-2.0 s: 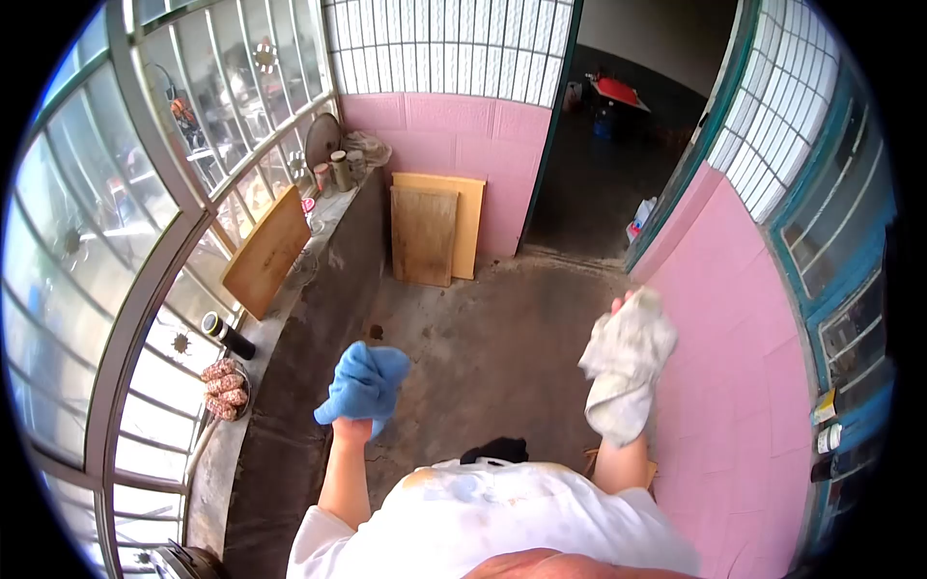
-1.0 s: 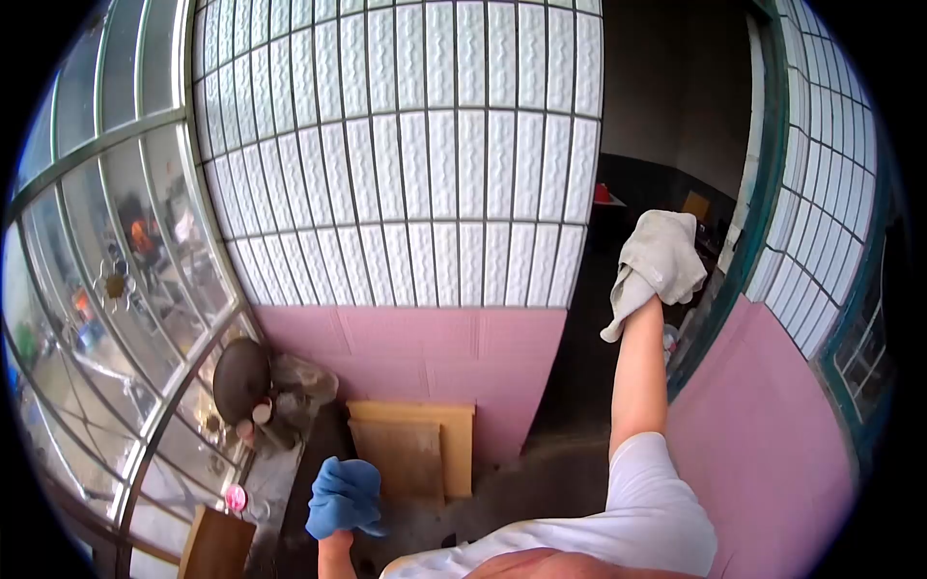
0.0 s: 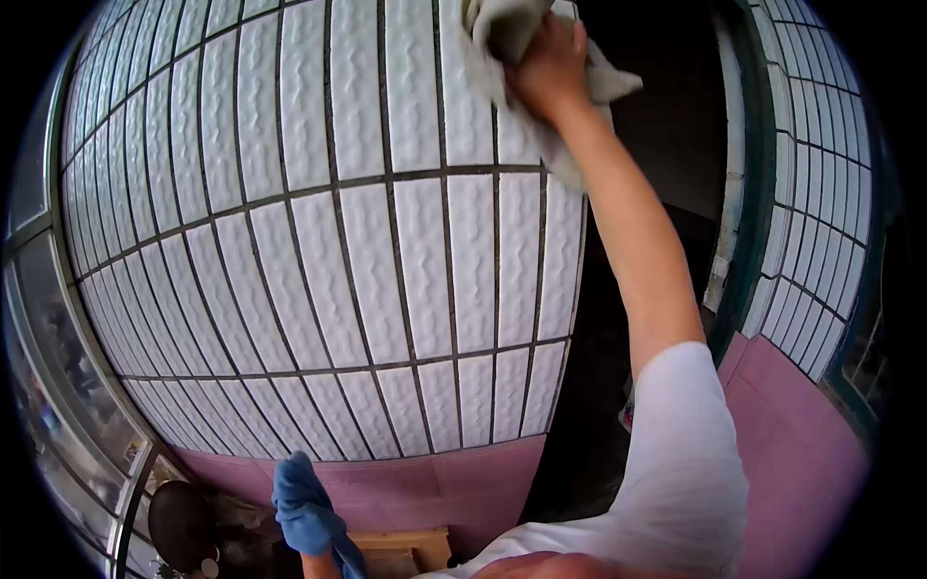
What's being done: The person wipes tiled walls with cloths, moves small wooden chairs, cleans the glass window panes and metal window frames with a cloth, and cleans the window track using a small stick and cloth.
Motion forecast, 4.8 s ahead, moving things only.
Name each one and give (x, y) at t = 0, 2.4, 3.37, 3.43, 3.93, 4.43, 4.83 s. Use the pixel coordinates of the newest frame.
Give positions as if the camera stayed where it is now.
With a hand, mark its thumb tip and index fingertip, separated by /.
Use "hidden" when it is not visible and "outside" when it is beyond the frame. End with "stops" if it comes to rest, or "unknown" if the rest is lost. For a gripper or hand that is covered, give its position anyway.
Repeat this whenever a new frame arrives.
blue cloth: (309, 514) (297, 516) (300, 504) (292, 499) (220, 398) (201, 394) (209, 392)
grey-beige cloth: (533, 65) (533, 285) (385, 383) (401, 374) (574, 77) (232, 16) (84, 206)
left hand: (325, 504)/(314, 500) (305, 524)/(293, 521) (306, 509)/(295, 504) (303, 506)/(291, 501) (241, 379)/(234, 370) (191, 356)/(203, 349) (197, 353)/(211, 339)
right hand: (502, 55)/(505, 16) (506, 201)/(527, 157) (379, 364)/(350, 345) (386, 366)/(352, 353) (570, 60)/(576, 27) (206, 10)/outside (68, 193)/(66, 171)

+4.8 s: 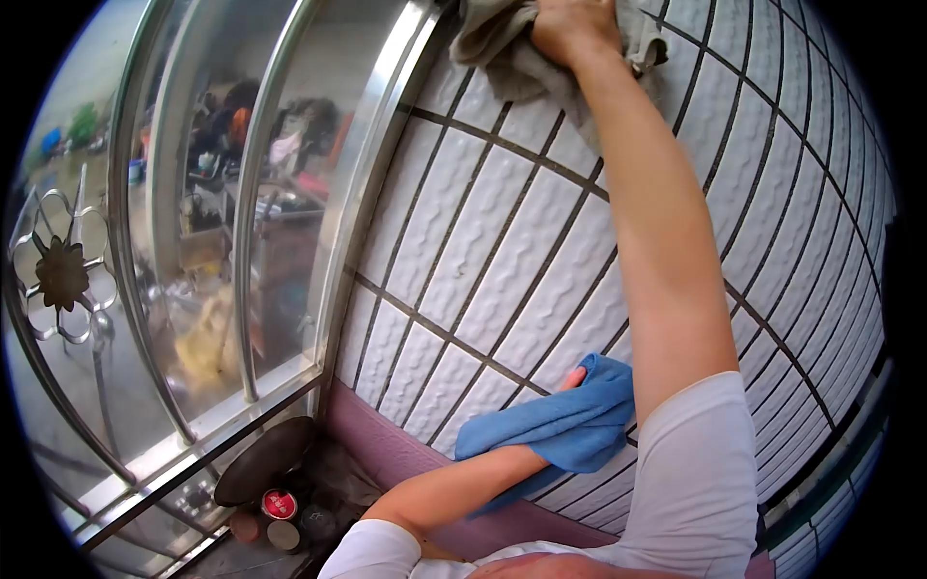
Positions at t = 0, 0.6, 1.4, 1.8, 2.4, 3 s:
blue cloth: (565, 423) (538, 427) (480, 234) (522, 443) (486, 465) (497, 437)
grey-beige cloth: (533, 51) (477, 250) (804, 375) (801, 330) (714, 299) (727, 219)
left hand: (579, 373)/(625, 382) (559, 377)/(585, 369) (591, 240)/(566, 219) (599, 442)/(599, 427) (529, 463)/(528, 450) (536, 430)/(537, 409)
right hand: (535, 10)/outside (461, 229)/(449, 211) (802, 368)/(828, 336) (843, 315)/(836, 284) (734, 274)/(734, 232) (726, 210)/(748, 180)

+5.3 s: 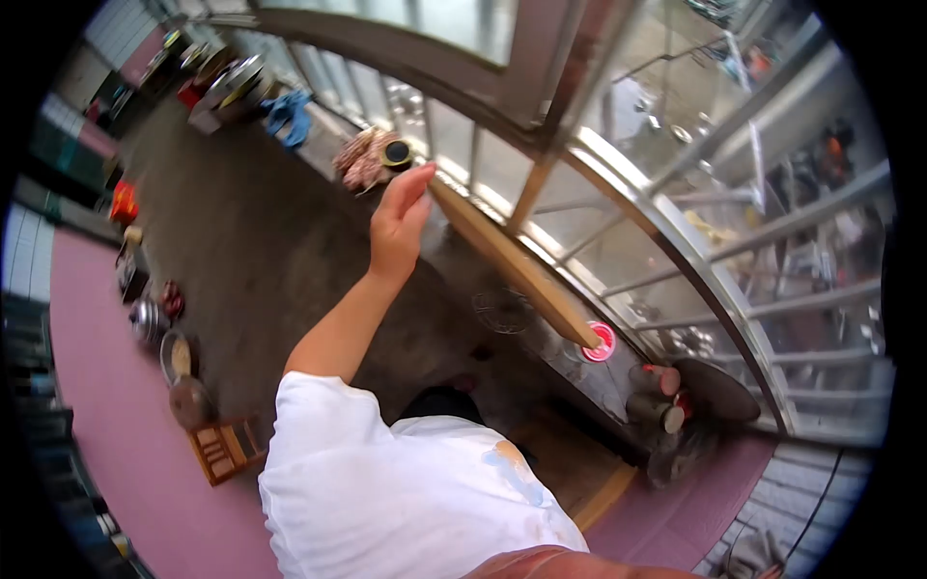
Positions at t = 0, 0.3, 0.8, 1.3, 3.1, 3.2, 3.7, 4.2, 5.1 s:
grey-beige cloth: (750, 556) hidden hidden hidden hidden hidden outside outside (734, 538)
left hand: (426, 202)/(428, 170) (605, 392)/(630, 376) outside unknown

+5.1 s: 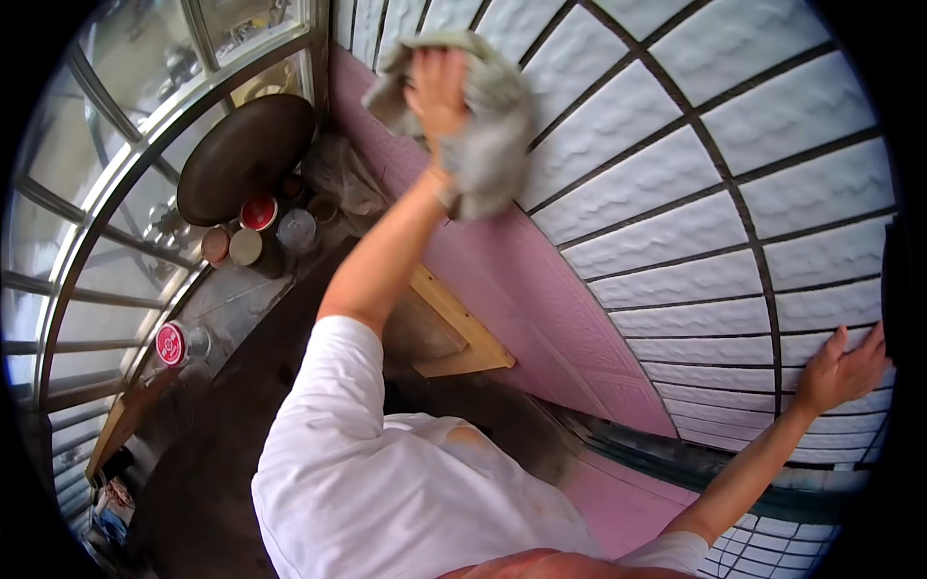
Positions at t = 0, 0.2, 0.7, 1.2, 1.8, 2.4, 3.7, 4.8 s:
grey-beige cloth: (463, 119) (589, 198) (585, 133) (475, 187) hidden hidden hidden hidden
left hand: (509, 103)/(463, 47) (625, 230)/(636, 173) (630, 126)/(633, 75) (564, 110)/(584, 30) unknown

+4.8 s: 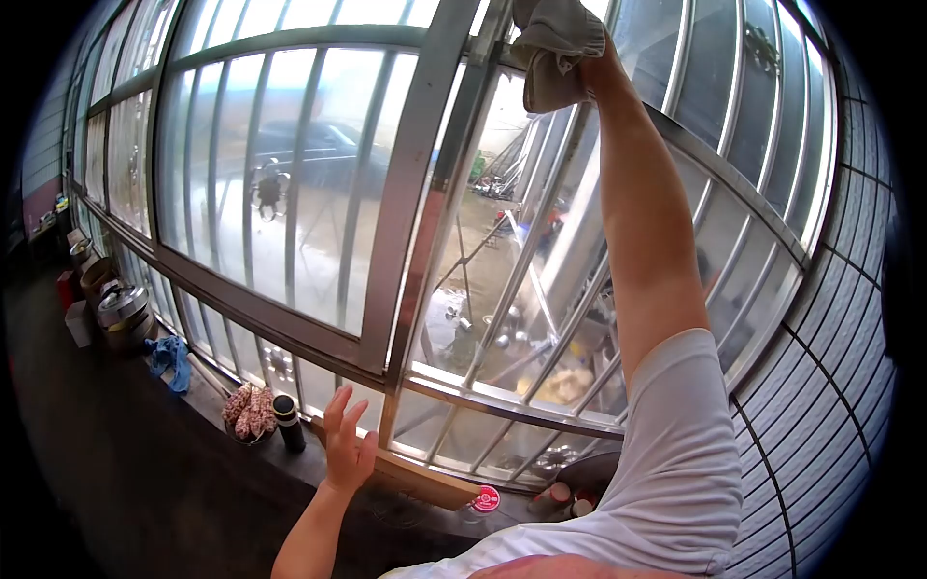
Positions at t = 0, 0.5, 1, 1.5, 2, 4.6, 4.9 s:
grey-beige cloth: (558, 46) (522, 67) (370, 439) (308, 546) (306, 534) (496, 242) (482, 370)
left hand: (369, 432)/(364, 405) (302, 495)/(291, 470) (317, 532)/(305, 505) (323, 565)/(303, 537) (259, 553)/(246, 518) (241, 482)/(237, 470) (262, 468)/(258, 454)
right hand: (554, 16)/(545, 6) (541, 43)/(518, 30) (362, 427)/(349, 394) (286, 552)/(282, 517) (277, 537)/(279, 515) (465, 254)/(456, 229) (460, 382)/(446, 374)

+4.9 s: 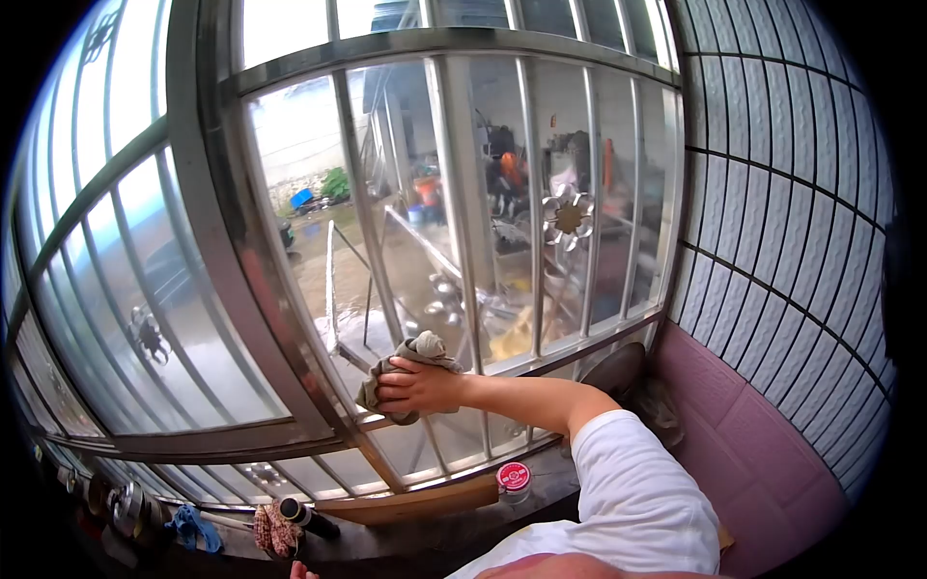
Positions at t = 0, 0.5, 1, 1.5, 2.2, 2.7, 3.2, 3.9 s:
grey-beige cloth: (413, 376) (609, 170) (641, 238) (485, 352) (657, 326) (582, 366) (484, 411) (408, 428)
left hand: (310, 573)/(299, 563) (359, 564)/(348, 553) (392, 552)/(381, 540) (381, 542)/(375, 529) (415, 534)/(408, 522) (394, 554)/(387, 541) outside outside
right hand: (401, 400)/(383, 402) (613, 142)/(625, 122) (634, 227)/(648, 214) (479, 367)/(469, 365) (659, 318)/(658, 302) (584, 358)/(575, 342) (484, 401)/(469, 382) (413, 428)/(395, 416)

